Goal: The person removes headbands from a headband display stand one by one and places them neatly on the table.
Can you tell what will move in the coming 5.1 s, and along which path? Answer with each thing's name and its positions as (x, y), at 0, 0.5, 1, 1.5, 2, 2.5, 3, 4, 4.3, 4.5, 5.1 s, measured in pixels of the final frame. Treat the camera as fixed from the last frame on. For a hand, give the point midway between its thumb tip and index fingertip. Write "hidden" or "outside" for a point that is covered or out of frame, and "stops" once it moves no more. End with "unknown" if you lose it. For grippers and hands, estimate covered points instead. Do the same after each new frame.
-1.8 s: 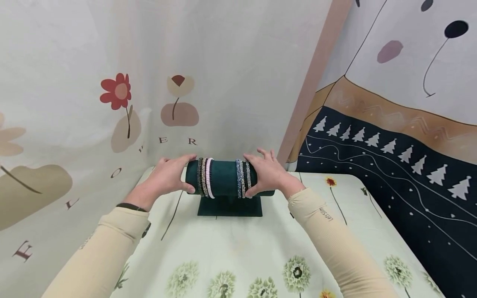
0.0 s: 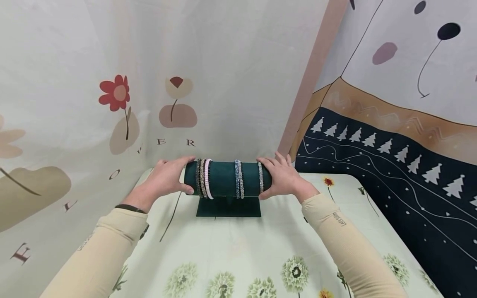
silver rhinestone headband: (261, 176) (270, 176) (278, 180) (313, 191) (310, 205) (289, 213) (290, 212) (298, 216) stops
silver-blue rhinestone headband: (241, 178) (241, 178) (241, 178) (241, 178) (241, 178) (241, 178) (241, 178) (241, 178) (241, 179) (242, 179) (253, 178)
right hand: (251, 178) (258, 177) (269, 179) (304, 189) (301, 204) (280, 209) (279, 206) (232, 176) (232, 176) (232, 176) (244, 177)

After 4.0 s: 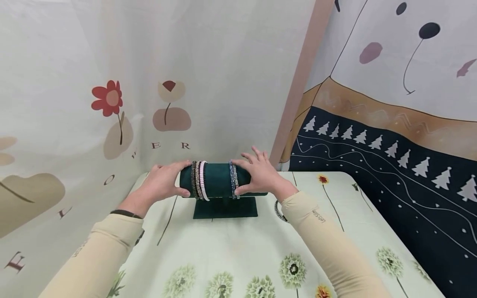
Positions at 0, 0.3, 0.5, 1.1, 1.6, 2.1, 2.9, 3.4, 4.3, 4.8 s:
silver-blue rhinestone headband: (236, 180) (236, 180) (237, 180) (248, 178) (257, 178) (257, 178) (257, 177) (269, 175) (335, 190) (321, 208)
right hand: (227, 177) (227, 177) (228, 177) (239, 178) (247, 177) (247, 177) (248, 177) (256, 175) (324, 190) (319, 210)

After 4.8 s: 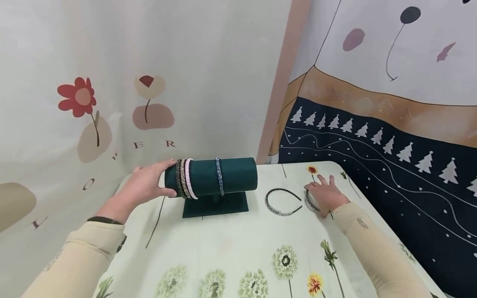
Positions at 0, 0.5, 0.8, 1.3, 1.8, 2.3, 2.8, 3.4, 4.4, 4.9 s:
blue rhinestone headband: (220, 175) (220, 175) (220, 175) (219, 175) (222, 173) (225, 174) (242, 173) (254, 171) (343, 195) (343, 196)
right hand: (309, 202) (302, 195) (287, 164) (210, 173) (211, 175) (215, 175) (233, 174) (244, 171) (342, 193) (342, 187)

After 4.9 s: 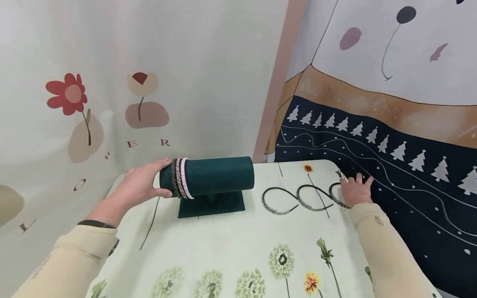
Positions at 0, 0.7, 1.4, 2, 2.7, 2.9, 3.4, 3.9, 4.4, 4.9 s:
pink headband: (183, 178) (183, 178) (199, 176) (237, 172) (256, 167) (258, 170) (293, 189) (282, 234) (284, 241) (284, 241)
right hand: (338, 185) (188, 164) (190, 174) (227, 171) (242, 169) (245, 171) (287, 191) (278, 232) (269, 205) (203, 163)

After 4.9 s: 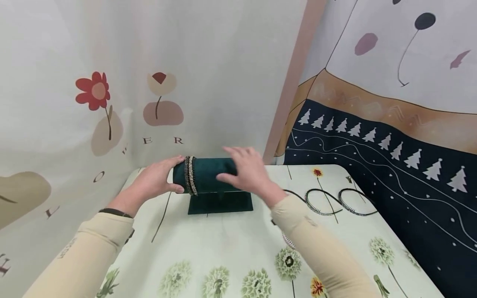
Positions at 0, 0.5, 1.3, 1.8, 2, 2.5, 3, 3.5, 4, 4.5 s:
gold beaded headband: (191, 175) (191, 173) (245, 173) (248, 172) (248, 172) (265, 169) (272, 178) (311, 183) (347, 230) (335, 232)
right hand: (216, 161) (182, 174) (234, 172) (238, 171) (238, 171) (251, 171) (262, 177) (303, 184) (345, 228) (329, 236)

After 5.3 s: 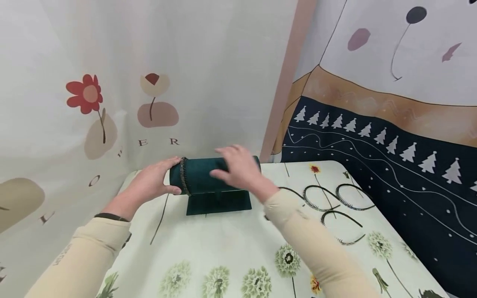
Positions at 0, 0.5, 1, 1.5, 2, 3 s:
dark beaded headband: (183, 175) (183, 172) (240, 171) (244, 171) (246, 171) (304, 182)
right hand: (209, 160) (173, 169) (227, 167) (233, 171) (235, 172) (295, 183)

